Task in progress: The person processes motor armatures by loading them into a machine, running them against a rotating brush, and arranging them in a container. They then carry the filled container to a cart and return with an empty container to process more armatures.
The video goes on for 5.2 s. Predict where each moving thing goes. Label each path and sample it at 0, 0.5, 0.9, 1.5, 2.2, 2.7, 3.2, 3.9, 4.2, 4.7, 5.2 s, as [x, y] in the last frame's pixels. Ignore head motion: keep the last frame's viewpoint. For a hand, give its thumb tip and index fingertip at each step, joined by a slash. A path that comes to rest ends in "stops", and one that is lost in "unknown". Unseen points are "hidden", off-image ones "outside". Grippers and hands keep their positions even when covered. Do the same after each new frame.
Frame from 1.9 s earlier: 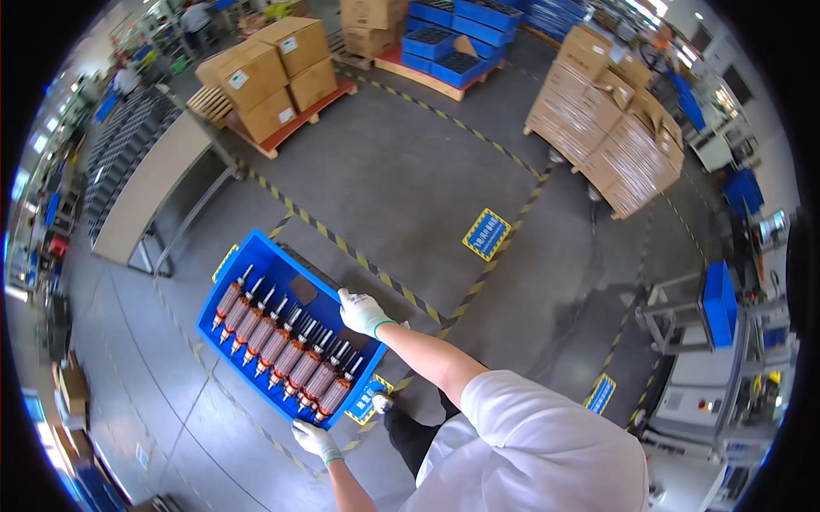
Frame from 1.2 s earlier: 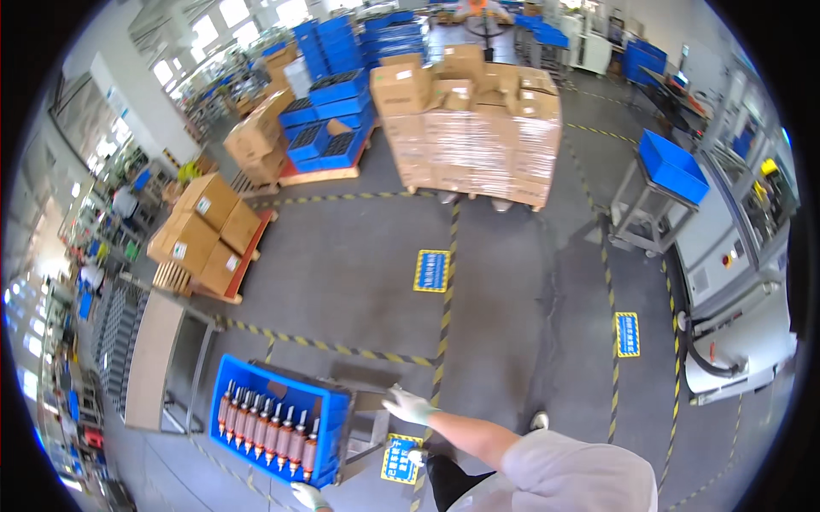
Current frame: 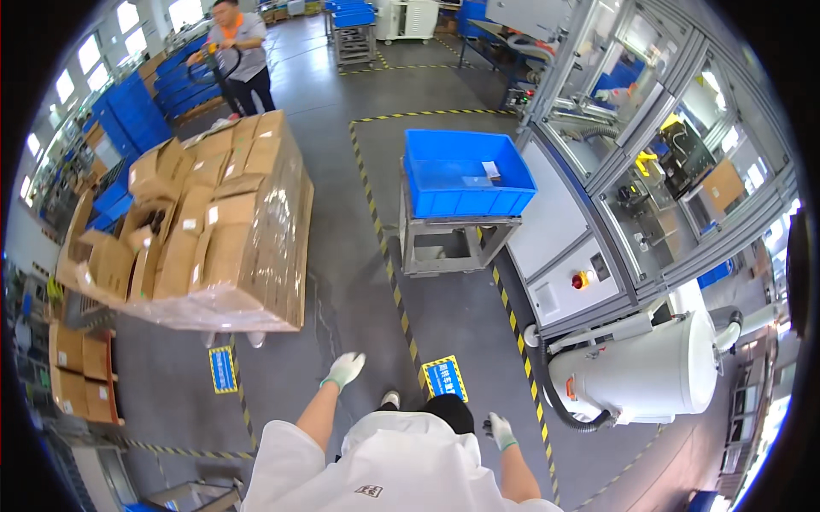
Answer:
blue crate with paper slip: [466, 173] [464, 175] [457, 178] [445, 149] [453, 127] [454, 128] [465, 128] [495, 144] [500, 144] [494, 148] [475, 175]
gray metal cart: [451, 241] [452, 254] [445, 241] [435, 224] [441, 188] hidden hidden hidden hidden hidden [475, 147]
left hand: [362, 356]/[358, 359] [411, 189]/[389, 191] [395, 193]/[384, 200] [390, 160]/[379, 159] [403, 120]/[396, 120] [406, 112]/[402, 113] [425, 101]/[423, 101] [463, 107]/[464, 108] [469, 107]/[470, 109] [469, 101]/[469, 106] [477, 93]/[474, 101]
right hand: [489, 414]/[487, 418] [539, 233]/[544, 231] [513, 197]/[520, 196] [502, 164]/[508, 166] [501, 147]/[509, 150] [498, 146]/[506, 151] [491, 147]/[497, 155] [511, 158]/[517, 168] [507, 149]/[516, 159] [498, 149]/[510, 155] [469, 132]/[461, 136]

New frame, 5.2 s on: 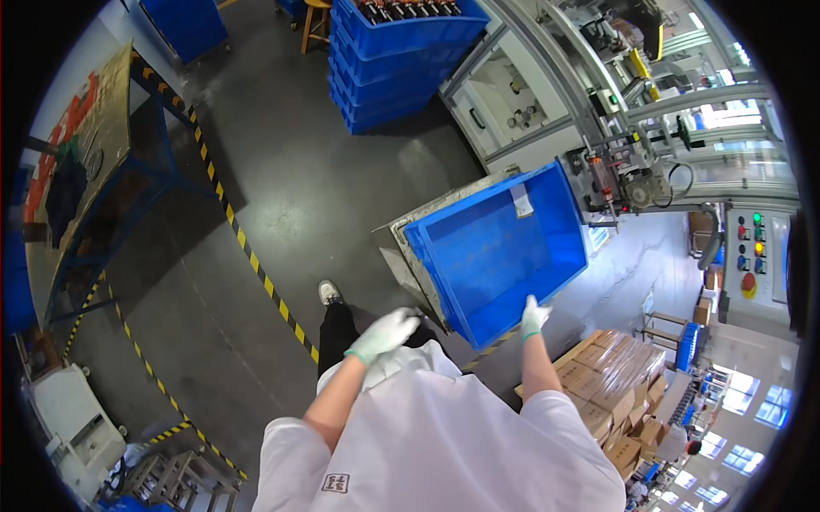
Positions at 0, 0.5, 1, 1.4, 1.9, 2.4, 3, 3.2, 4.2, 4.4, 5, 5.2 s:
blue crate with paper slip: [497, 253] [494, 260] [483, 277] [489, 275] [496, 248] [513, 254] stops
gray metal cart: [416, 262] [422, 227] [430, 211] [442, 196] [447, 162] [498, 119] hidden hidden hidden hidden hidden hidden
copper-wound motor armature: hidden outside outside outside [355, 13] [336, 15] outside [570, 23] [576, 36] [580, 34] hidden hidden
copper-wound motor armature: hidden hidden hidden hidden hidden [612, 44] [612, 44] [612, 44] [610, 54] [609, 57] [605, 64] [607, 67]
left hand: [413, 321]/[408, 314] [318, 248]/[321, 253] [307, 149]/[305, 159] [374, 84]/[372, 93] [354, 14]/[328, 12] [341, 15]/[336, 17] outside/[487, 8] [564, 19]/[567, 39] [579, 35]/[581, 49] [584, 32]/[587, 47] [605, 45]/[601, 44] [611, 51]/[603, 49]
right hand: [531, 294]/[551, 303] [514, 314]/[534, 319] [508, 327]/[526, 333] [507, 310]/[529, 321] [468, 224]/[485, 238] [494, 125]/[511, 133] [566, 58]/[571, 58] [590, 56]/[583, 52] [609, 41]/[608, 45] [599, 57]/[606, 66] [590, 60]/[601, 69] [592, 63]/[603, 73]

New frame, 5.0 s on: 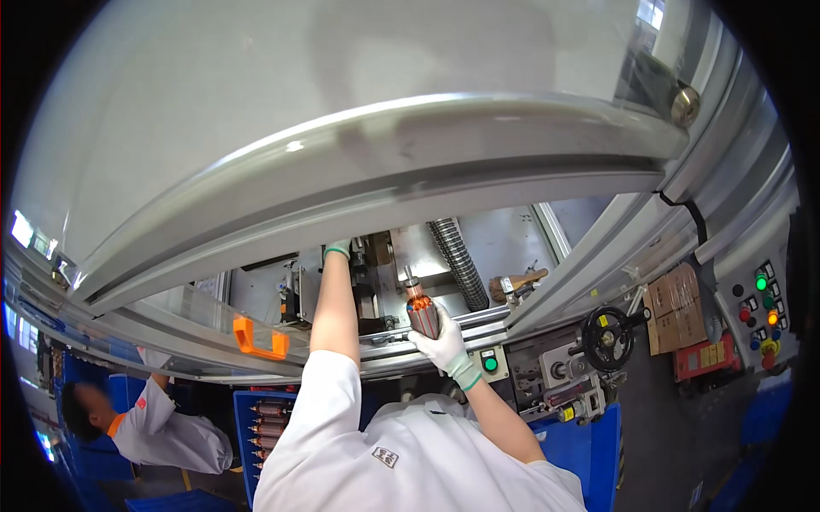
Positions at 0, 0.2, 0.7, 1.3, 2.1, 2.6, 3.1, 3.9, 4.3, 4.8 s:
copper-wound motor armature: [423, 315] [427, 313] [437, 311] [428, 303] [543, 437] [560, 481] [532, 401] [542, 380] [547, 386] [547, 386]
copper-wound motor armature: hidden hidden hidden hidden hidden [562, 380] [517, 424] [500, 439] [560, 446] [562, 428]
left hand: [358, 200]/[353, 202] [370, 198]/[362, 205] [356, 207]/[348, 205] [407, 335]/[403, 315] [492, 382]/[496, 373] [551, 397]/[559, 375] [514, 425]/[508, 414] [492, 443]/[484, 433] [550, 461]/[550, 437] [524, 461]/[536, 440]
right hand: [412, 333]/[423, 302] [416, 331]/[429, 298] [415, 330]/[429, 300] [416, 325]/[435, 294] [552, 457]/[570, 418] [586, 484]/[588, 473] [554, 400]/[555, 398] [555, 388]/[550, 380] [564, 449]/[554, 436] [575, 417]/[570, 414]

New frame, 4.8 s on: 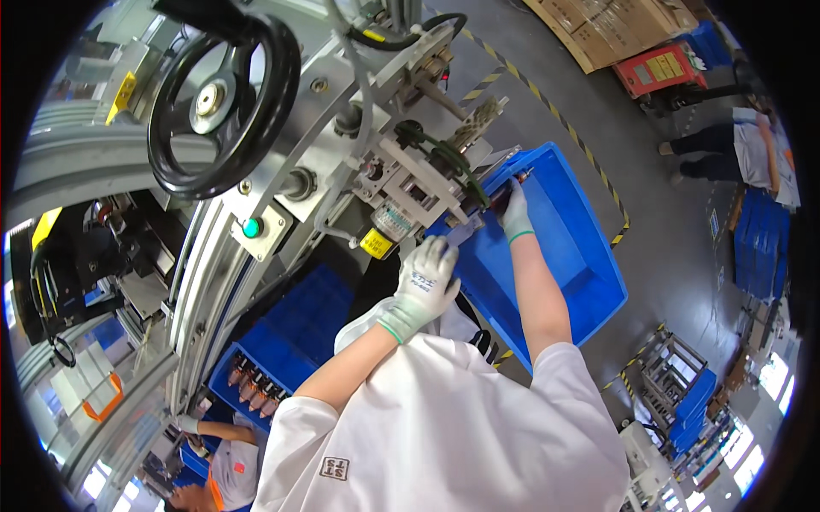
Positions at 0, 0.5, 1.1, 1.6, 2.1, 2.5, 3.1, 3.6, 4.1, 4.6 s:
copper-wound motor armature: [502, 196] [502, 192] [505, 201] [498, 192] [480, 176] [476, 171] [475, 212] stops
copper-wound motor armature: hidden hidden hidden hidden hidden hidden hidden [304, 450] [309, 434] [272, 436]
left hand: [455, 277]/[450, 245] [454, 267]/[444, 268] [464, 272]/[451, 287] [452, 263]/[444, 278] [438, 250]/[427, 268] [435, 248]/[428, 264] [394, 256]/[397, 261] [278, 381]/[280, 376] [295, 414]/[309, 423] [262, 434]/[261, 416]
right hand: [511, 175]/[502, 173] [501, 190]/[511, 182] [500, 199]/[513, 188] [486, 195]/[509, 183] [462, 185]/[492, 170] [458, 184]/[487, 168] [452, 252]/[450, 235] [186, 276]/[165, 259] [182, 256]/[191, 221] [179, 254]/[192, 229]

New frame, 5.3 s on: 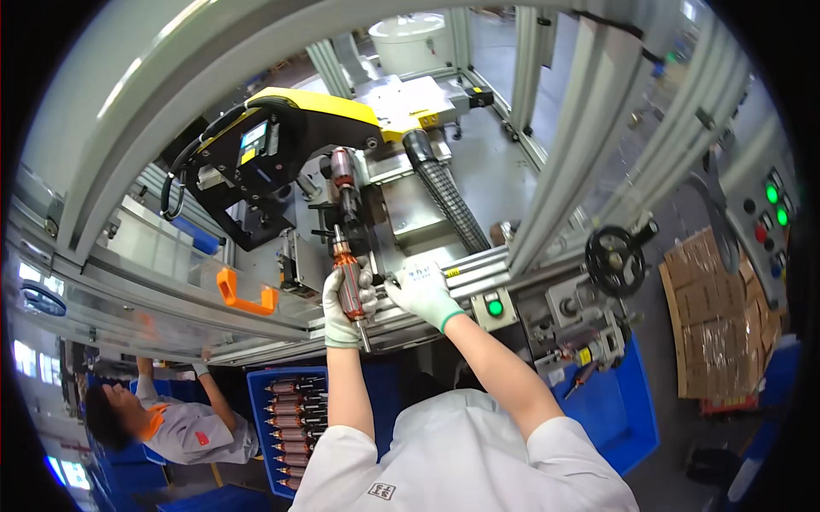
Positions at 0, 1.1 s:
left hand: [334, 270]/[361, 259] [374, 264]/[400, 256]
right hand: [389, 285]/[402, 282] [361, 157]/[374, 169]

